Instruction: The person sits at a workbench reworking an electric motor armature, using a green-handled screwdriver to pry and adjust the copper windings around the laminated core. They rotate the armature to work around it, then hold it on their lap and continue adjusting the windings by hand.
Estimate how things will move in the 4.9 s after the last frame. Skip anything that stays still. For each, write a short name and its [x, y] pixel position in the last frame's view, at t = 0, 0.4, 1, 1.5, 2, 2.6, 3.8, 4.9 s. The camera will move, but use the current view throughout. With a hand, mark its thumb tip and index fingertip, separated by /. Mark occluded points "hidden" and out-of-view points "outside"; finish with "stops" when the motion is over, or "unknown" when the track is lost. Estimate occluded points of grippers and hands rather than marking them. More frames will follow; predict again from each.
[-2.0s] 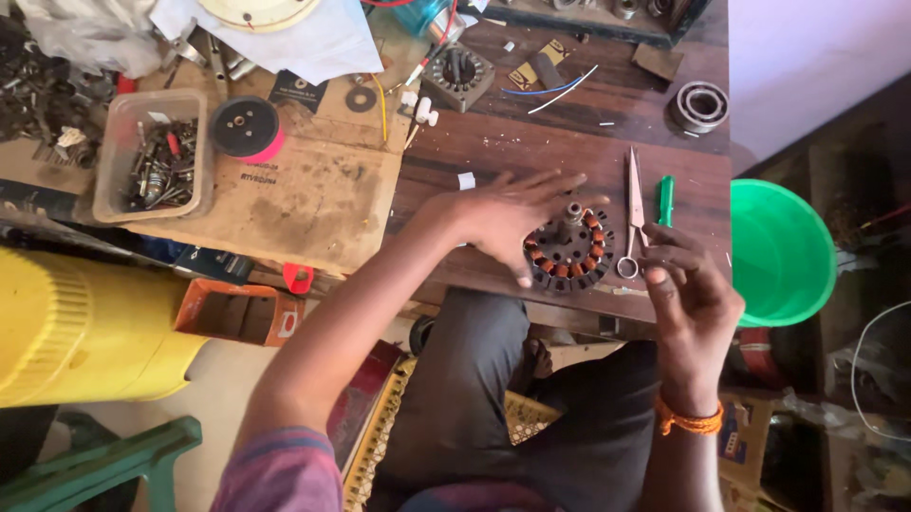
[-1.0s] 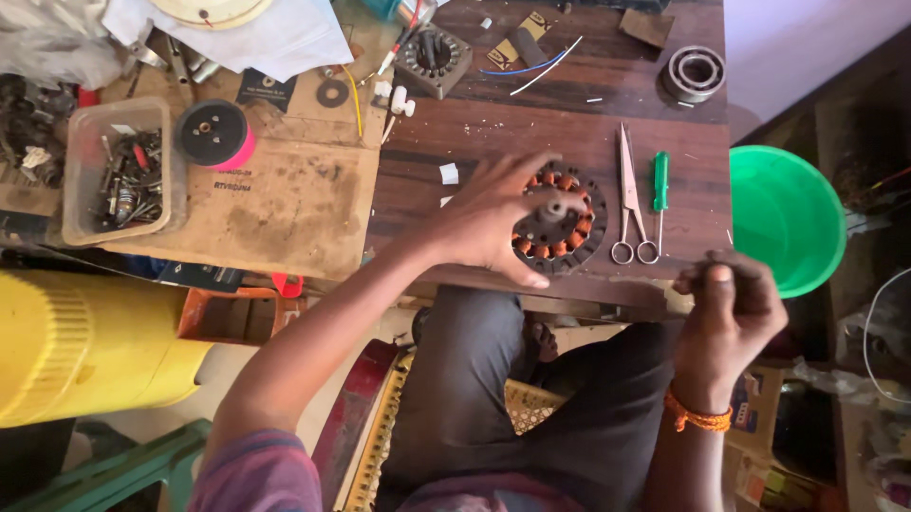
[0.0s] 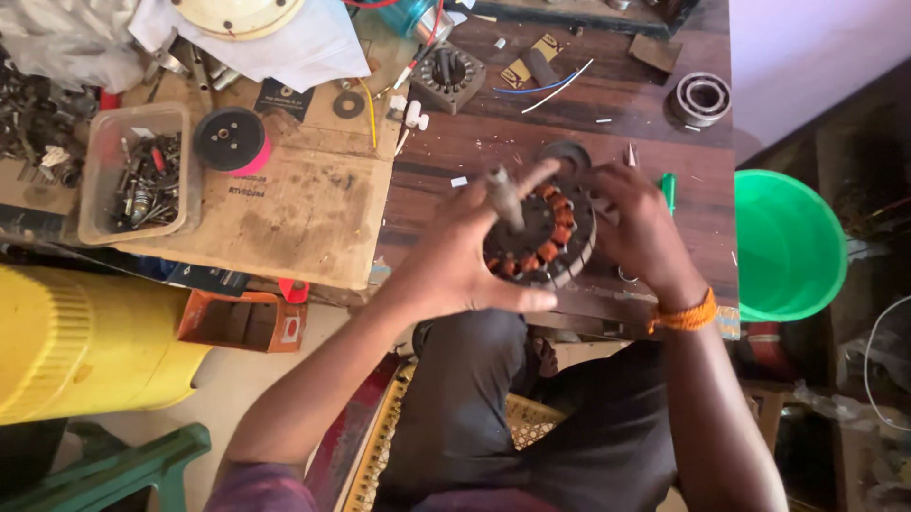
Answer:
round motor armature with copper windings: [541, 235] [558, 245] [563, 256] [553, 251] stops
metal motor shaft: [505, 201] [575, 234] [584, 250] [588, 239] stops
left hand: [548, 311]/[551, 163] [565, 312]/[589, 195] [574, 330]/[560, 196] [546, 242]/[551, 196] [523, 264]/[523, 257] [472, 281]/[477, 275] [573, 300]/[579, 289] [463, 292]/[471, 283]
right hand: [597, 201]/[591, 173] [652, 202]/[650, 195] [642, 215]/[639, 210] [701, 258]/[697, 258] [708, 322]/[695, 328] [567, 293]/[571, 289] [624, 308]/[626, 307] [754, 339]/[776, 301]

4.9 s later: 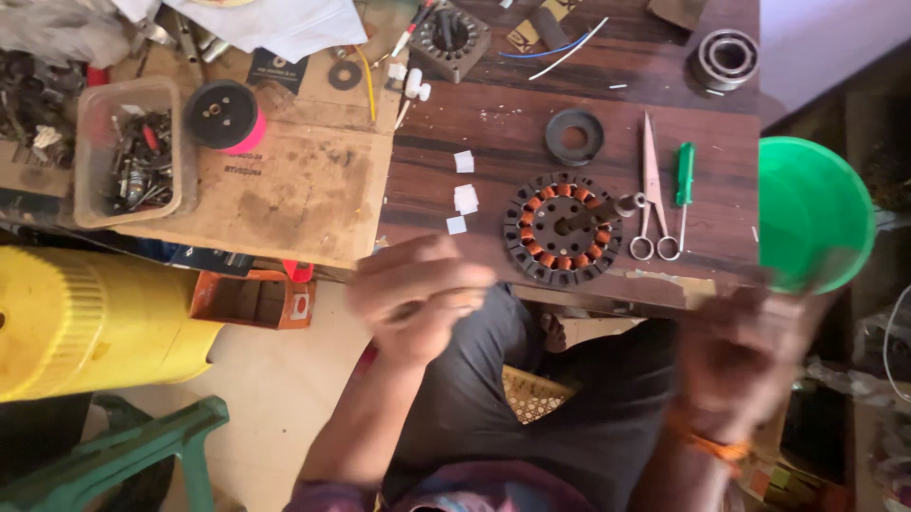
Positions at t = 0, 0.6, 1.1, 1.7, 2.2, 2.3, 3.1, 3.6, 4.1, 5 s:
round motor armature with copper windings: [562, 229] [562, 229] [562, 229] [562, 229] [545, 235] [553, 234] [522, 364] [607, 461] [621, 448] [630, 482]
left hand: [466, 273]/[475, 263] [482, 317]/[485, 306] [493, 345]/[495, 337] [515, 355]/[517, 346] [529, 371]/[530, 361] [516, 354]/[518, 343] [494, 374]/[469, 292] [598, 458]/[583, 357] [613, 458]/[596, 369] [575, 458]/[570, 409]
right hand: [774, 316]/[799, 276] [730, 281]/[745, 261] [643, 82]/[647, 58] [654, 222]/[652, 201] [563, 301]/[493, 208] [556, 292]/[498, 185] [623, 375]/[623, 355] [650, 467]/[663, 440] [669, 465]/[673, 451] [691, 503]/[678, 500]

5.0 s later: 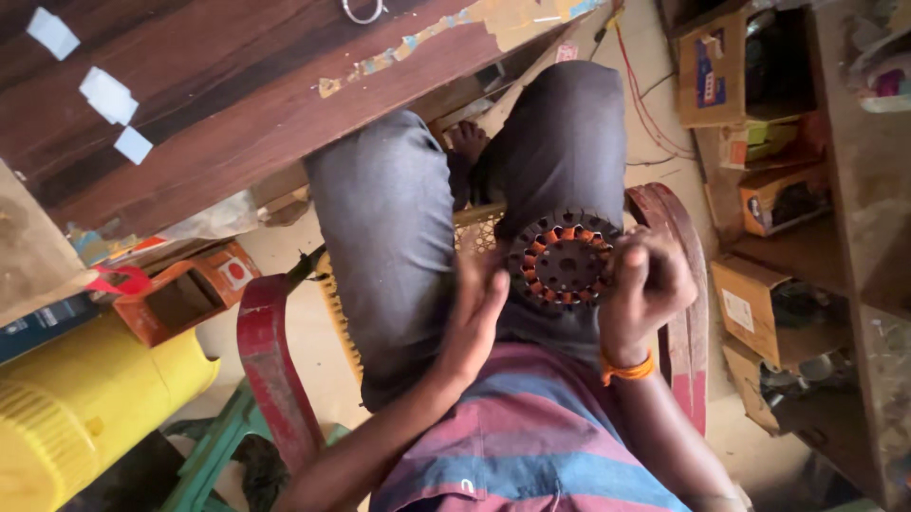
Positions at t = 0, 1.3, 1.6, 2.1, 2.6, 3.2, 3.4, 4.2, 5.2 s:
round motor armature with copper windings: [567, 262] [570, 259] [574, 257] [570, 258] [572, 259] [560, 232] [564, 220] [577, 229] [576, 234]
left hand: [506, 272]/[488, 222] [503, 226]/[524, 216] [566, 287]/[564, 253] [545, 255]/[530, 267] [544, 260]/[531, 216] [560, 228]/[537, 166] [548, 218]/[503, 136] [558, 237]/[504, 153] [557, 250]/[509, 181]
right hand: [633, 245]/[625, 246] [657, 245]/[645, 257] [585, 280]/[591, 277] [574, 277]/[581, 257] [635, 261]/[631, 257] [655, 226]/[646, 228] [639, 230]/[629, 235] [613, 255]/[618, 268] [605, 257]/[610, 264]

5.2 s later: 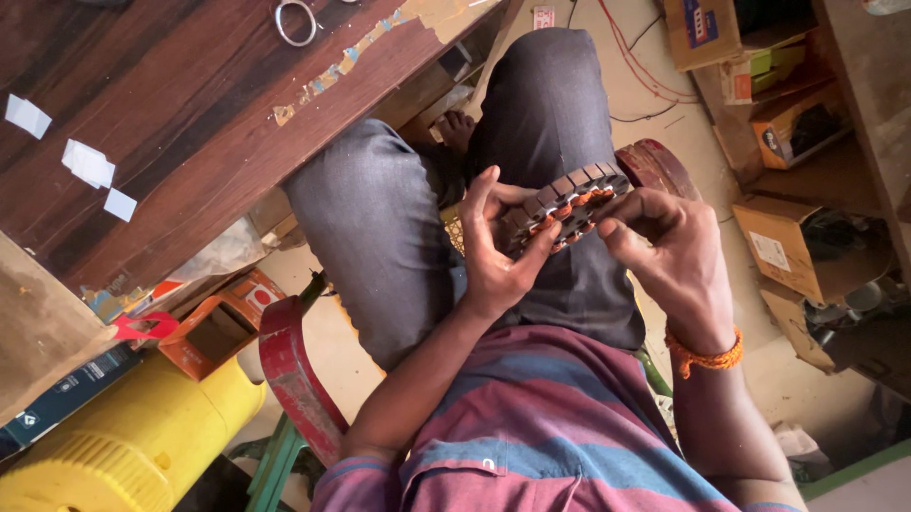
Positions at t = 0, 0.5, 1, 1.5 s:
round motor armature with copper windings: [565, 208] [570, 216] [585, 236] [590, 251]
left hand: [553, 227]/[489, 166] [557, 236]/[500, 187] [580, 257]/[544, 214] [576, 285]/[562, 235]
right hand: [601, 225]/[608, 232] [595, 237]/[604, 244] [606, 240]/[614, 243] [622, 253]/[644, 263]

